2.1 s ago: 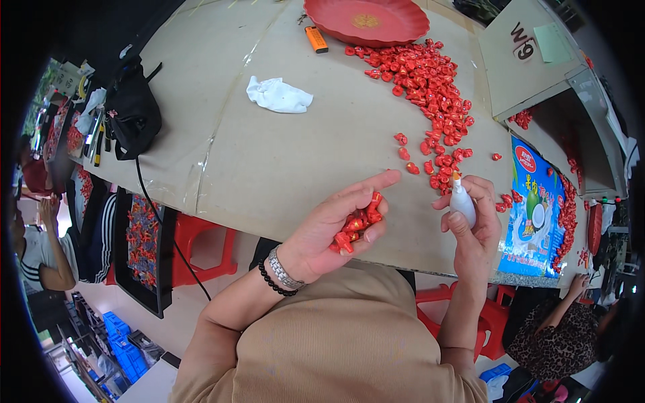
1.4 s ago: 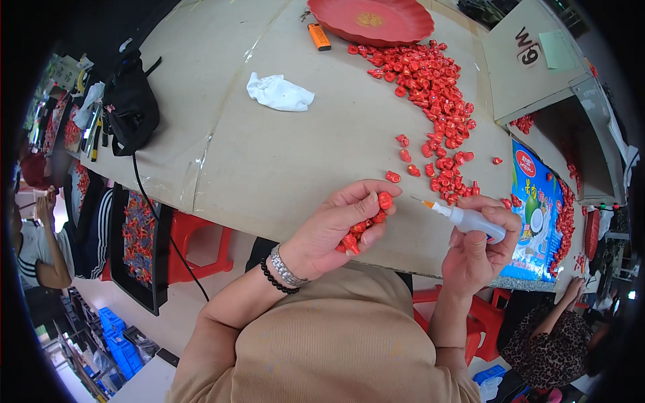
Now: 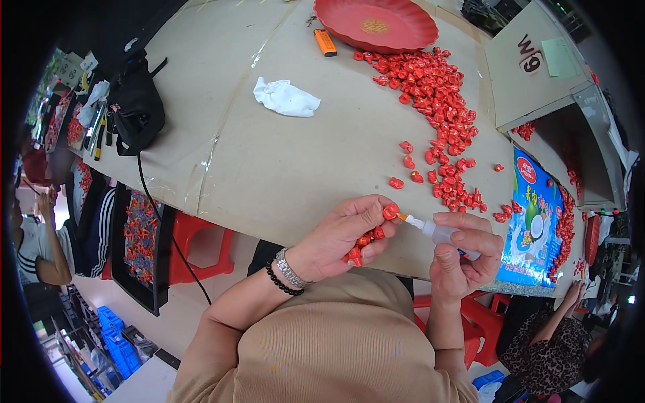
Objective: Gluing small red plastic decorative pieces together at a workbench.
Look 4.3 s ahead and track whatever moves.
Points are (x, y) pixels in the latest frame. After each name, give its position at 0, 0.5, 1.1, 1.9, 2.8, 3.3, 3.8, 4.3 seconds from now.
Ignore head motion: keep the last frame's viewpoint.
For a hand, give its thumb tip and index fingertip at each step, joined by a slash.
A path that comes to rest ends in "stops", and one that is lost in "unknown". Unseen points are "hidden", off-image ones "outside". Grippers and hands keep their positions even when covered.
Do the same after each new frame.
white glue bottle with orange tip: (443, 235) (449, 234) (452, 234) (453, 235) (455, 237) (449, 220) (451, 219) (456, 216)
left hand: (384, 201)/(392, 219) (382, 200)/(394, 220) (386, 202)/(389, 218) (385, 206)/(393, 209) (384, 203)/(390, 203) (381, 199)/(390, 211) (383, 203)/(389, 215) (379, 195)/(389, 218)
right hand: (439, 248)/(459, 237) (443, 248)/(464, 237) (446, 247)/(468, 236) (446, 247)/(468, 239) (453, 248)/(473, 239) (455, 221)/(467, 212) (456, 220)/(466, 212) (463, 216)/(472, 208)

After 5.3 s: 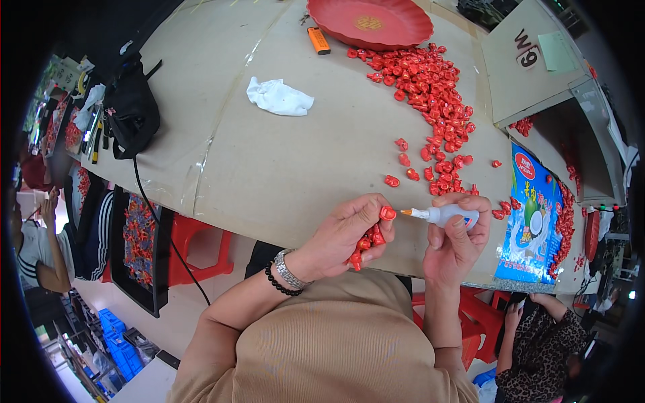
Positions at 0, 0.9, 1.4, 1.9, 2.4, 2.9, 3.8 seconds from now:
white glue bottle with orange tip: (450, 216) (449, 222) (459, 217) (482, 188) (477, 188) (407, 188) (445, 205)
handful of red plastic pieces: (365, 245) (366, 242) (364, 241) (355, 236) (353, 236) (349, 235) (370, 245)
small red plastic piece: (387, 213) (386, 210) (384, 207) (375, 200) (373, 201) (368, 200) (390, 210)
small red plastic piece: (391, 181) (391, 181) (391, 181) (391, 181) (391, 181) (388, 179) (408, 207)
left hand: (375, 195)/(384, 226) (372, 193)/(385, 219) (369, 193)/(383, 219) (363, 183)/(373, 218) (362, 186)/(370, 219) (357, 186)/(367, 218) (375, 195)/(388, 223)
right hand: (457, 217)/(466, 206) (455, 225)/(466, 212) (468, 220)/(476, 209) (476, 194)/(483, 172) (469, 189)/(474, 173) (401, 187)/(398, 175) (412, 206)/(415, 198)

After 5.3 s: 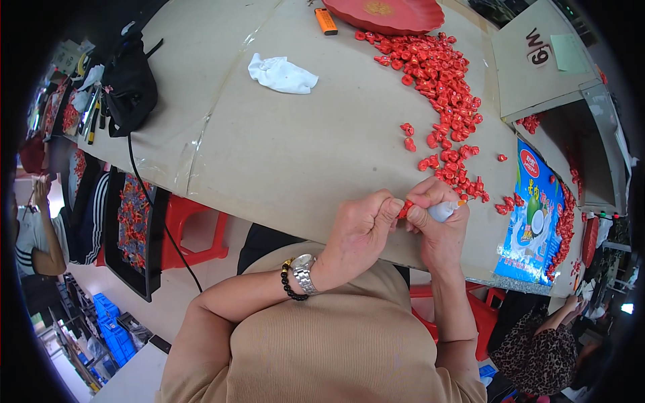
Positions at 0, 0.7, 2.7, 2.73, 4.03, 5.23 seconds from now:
white glue bottle with orange tip: (443, 211) (449, 226) (533, 240) (533, 240) (456, 218) (446, 217)
small red plastic piece: (400, 212) (398, 200) (518, 222) stops
small red plastic piece: (408, 207) (411, 204) (516, 218) (515, 217) (520, 214) (520, 214)
small red plastic piece: hidden hidden (393, 195) (392, 195) (383, 185) (388, 188)
left hand: (399, 200)/(392, 219) (399, 204)/(387, 201) (383, 184)/(395, 183) (382, 182)/(395, 183) (369, 171)/(387, 190) (370, 172)/(393, 188)
right hand: (405, 209)/(415, 206) (407, 216)/(421, 205) (524, 225)/(524, 228) (525, 226)/(525, 229) (460, 232)/(474, 220) (440, 229)/(456, 223)

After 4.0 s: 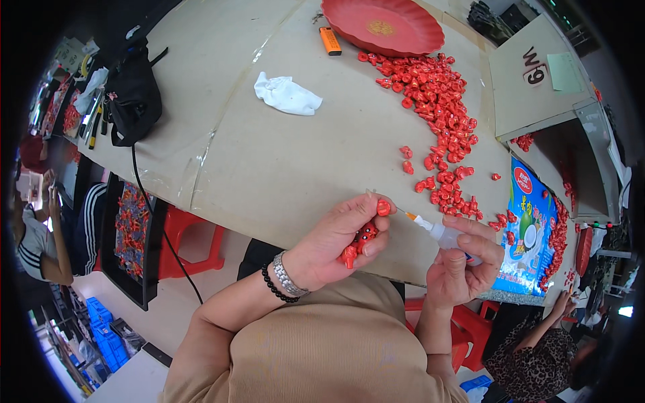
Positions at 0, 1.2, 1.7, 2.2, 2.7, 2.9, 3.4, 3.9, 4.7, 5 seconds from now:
left hand: (370, 193)/(386, 211) (371, 194)/(392, 209) (372, 195)/(391, 209) (374, 198)/(389, 205) (377, 206)/(389, 202) (379, 209)/(390, 202) (380, 211)/(388, 203) (381, 217)/(385, 201) (369, 197)/(387, 208) (366, 192)/(386, 211)
right hand: (454, 252)/(467, 240) (436, 249)/(451, 243) (438, 247)/(453, 242) (441, 248)/(456, 243) (444, 251)/(459, 244) (450, 249)/(463, 244) (452, 250)/(465, 243) (454, 242)/(464, 235) (464, 234)/(471, 228) (458, 232)/(464, 224)

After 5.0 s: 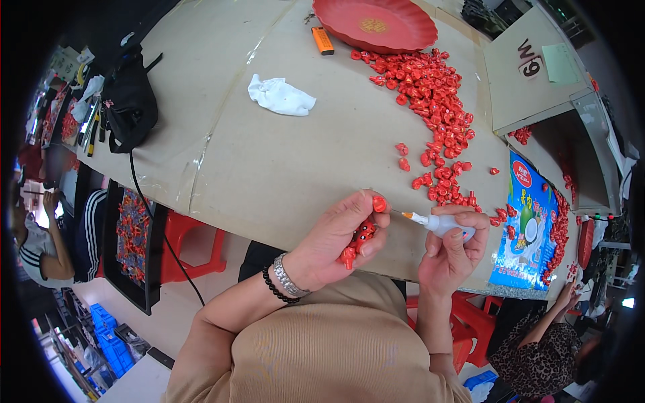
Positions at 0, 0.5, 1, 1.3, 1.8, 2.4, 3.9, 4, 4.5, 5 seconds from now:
white glue bottle with orange tip: (445, 225) (442, 221) (437, 222) (439, 223) (432, 223) (445, 219) (456, 198) (451, 197) (430, 192) (446, 230)
handful of red plastic pieces: (358, 242) (356, 248) (357, 249) (356, 249) (357, 250) (354, 249) (357, 247) (357, 246) (360, 254) (363, 261)
small red plastic piece: (379, 204) (371, 209) (371, 211) (371, 212) (373, 215) (368, 211) (370, 209) (370, 208) (376, 216) (382, 224)
left hand: (362, 191)/(383, 209) (363, 182)/(363, 224) (364, 179)/(362, 223) (366, 180)/(363, 223) (369, 185)/(368, 223) (365, 181)/(358, 224) (349, 176)/(359, 225) (348, 177)/(359, 225) unknown
right hand: (456, 229)/(462, 220) (457, 223)/(459, 215) (447, 223)/(453, 215) (450, 225)/(456, 217) (440, 225)/(448, 217) (461, 221)/(464, 211) (435, 194)/(448, 184) (432, 193)/(444, 182) (426, 188)/(427, 182) (408, 222)/(417, 218)

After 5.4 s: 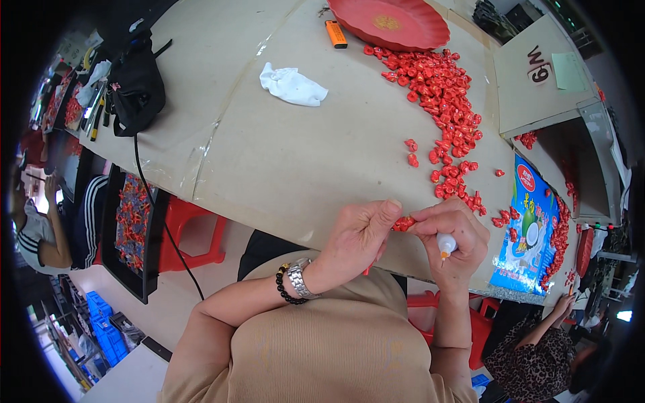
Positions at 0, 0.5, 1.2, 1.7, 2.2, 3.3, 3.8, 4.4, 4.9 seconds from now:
white glue bottle with orange tip: (445, 243) (442, 248) (447, 240) (438, 244) (441, 243) (424, 243) (422, 242) (469, 242) (520, 254)
small red plastic piece: (399, 225) (400, 225) (401, 226) (398, 229) (402, 223) (393, 212) (392, 212) (477, 226) (514, 233)
small red plastic piece: (408, 222) (409, 223) (409, 221) (406, 224) (409, 221) (398, 217) (396, 217) (476, 225) (513, 228)
left hand: (393, 200)/(389, 238) (398, 199)/(385, 239) (401, 201)/(386, 242) (399, 205)/(394, 235) (399, 207)/(391, 231) (387, 204)/(387, 216) (389, 203)/(389, 214) (406, 213)/(400, 208) (386, 212)/(377, 226)
right hand: (421, 231)/(421, 225) (426, 232)/(425, 231) (417, 226)/(426, 230) (413, 228)/(419, 233) (407, 223)/(423, 218) (389, 223)/(406, 221) (392, 219)/(404, 218) (444, 220)/(456, 220) (510, 239)/(513, 238)

